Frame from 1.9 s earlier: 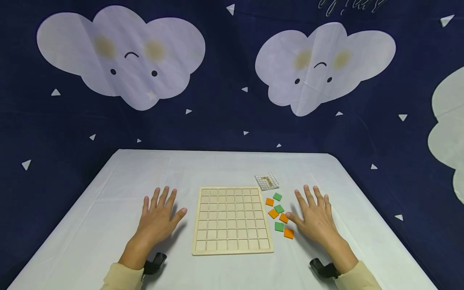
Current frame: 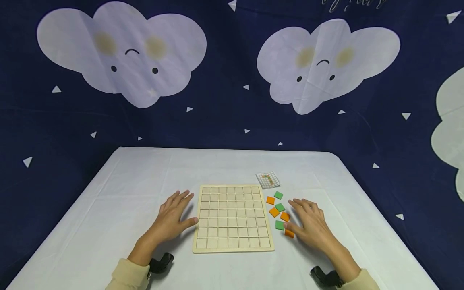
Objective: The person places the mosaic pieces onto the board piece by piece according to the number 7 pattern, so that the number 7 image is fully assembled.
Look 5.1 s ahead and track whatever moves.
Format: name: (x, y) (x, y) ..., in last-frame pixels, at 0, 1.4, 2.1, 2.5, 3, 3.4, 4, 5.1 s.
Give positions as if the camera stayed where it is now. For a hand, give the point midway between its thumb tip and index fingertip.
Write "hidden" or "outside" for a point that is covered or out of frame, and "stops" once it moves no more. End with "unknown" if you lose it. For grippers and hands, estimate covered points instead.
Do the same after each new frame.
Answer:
orange square mosaic tile: (289, 233) (289, 233) (289, 231) (289, 231) (290, 231) (284, 228) (271, 220) (242, 204)
left hand: (195, 207) (201, 216) stops
right hand: (288, 213) (290, 231) (291, 234) (292, 234) (292, 234) (286, 230) (273, 221) (245, 205)

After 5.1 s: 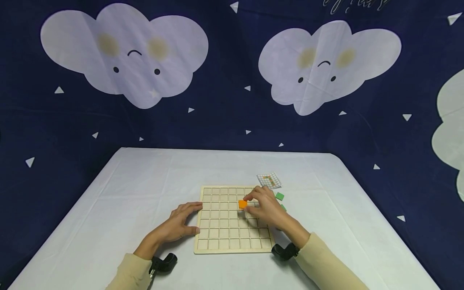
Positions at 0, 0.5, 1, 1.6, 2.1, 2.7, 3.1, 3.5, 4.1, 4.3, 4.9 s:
orange square mosaic tile: (243, 205) (235, 201) (229, 197) (226, 194) (224, 194) (225, 196) stops
right hand: (246, 206) (237, 201) (231, 197) (228, 194) (226, 195) (226, 197) (226, 198) (225, 198) (226, 195) (229, 193) (243, 191)

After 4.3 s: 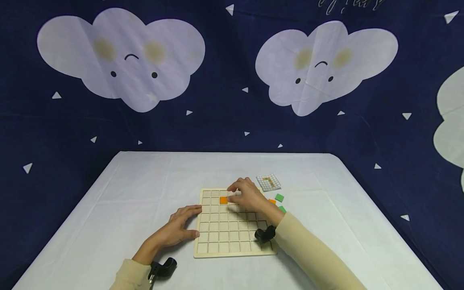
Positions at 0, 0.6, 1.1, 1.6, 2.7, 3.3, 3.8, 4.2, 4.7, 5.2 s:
green square mosaic tile: hidden (281, 228) (281, 228) (281, 228) (281, 228) (281, 229) (283, 233) (283, 232) (278, 230) (266, 221)
right hand: (228, 195) (242, 193) (258, 198) (272, 211) (282, 229) (283, 230) (285, 234) (285, 235) (281, 232) (269, 223)

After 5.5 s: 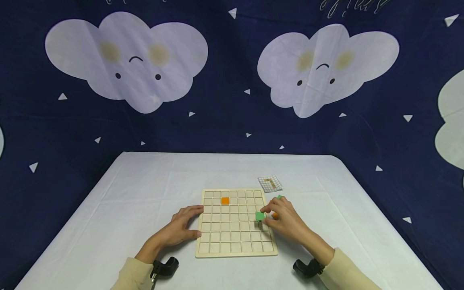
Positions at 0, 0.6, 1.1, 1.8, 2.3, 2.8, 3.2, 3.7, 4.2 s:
green square mosaic tile: (260, 216) (248, 203) (241, 198) (235, 195) (234, 198) stops
right hand: (263, 217) (251, 204) (243, 199) (237, 196) (236, 198) (236, 201) (235, 202) (236, 201) (238, 199)

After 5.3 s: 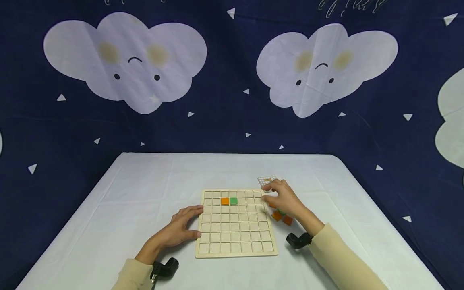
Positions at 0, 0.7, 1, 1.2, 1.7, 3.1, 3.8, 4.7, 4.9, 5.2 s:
orange square mosaic tile: (288, 220) (288, 220) (288, 220) (288, 220) (288, 220) (288, 221) (275, 215) (258, 205) (253, 201) (249, 198)
right hand: (262, 194) (281, 206) (286, 213) (288, 216) (290, 220) (290, 221) (278, 216) (260, 206) (256, 202) (251, 199)

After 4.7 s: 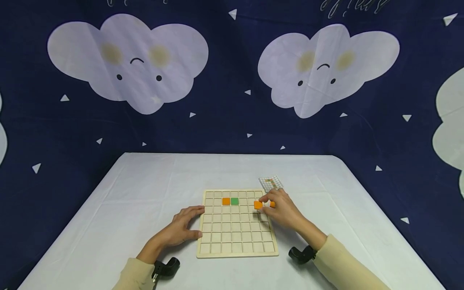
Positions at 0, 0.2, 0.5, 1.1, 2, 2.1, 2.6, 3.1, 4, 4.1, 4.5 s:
orange square mosaic tile: (259, 205) (254, 201) (250, 199) (245, 196) (244, 199) stops
right hand: (261, 206) (257, 203) (253, 199) (247, 197) (245, 200) (245, 200) (244, 202) (245, 201) (253, 197) (255, 197) (263, 199)

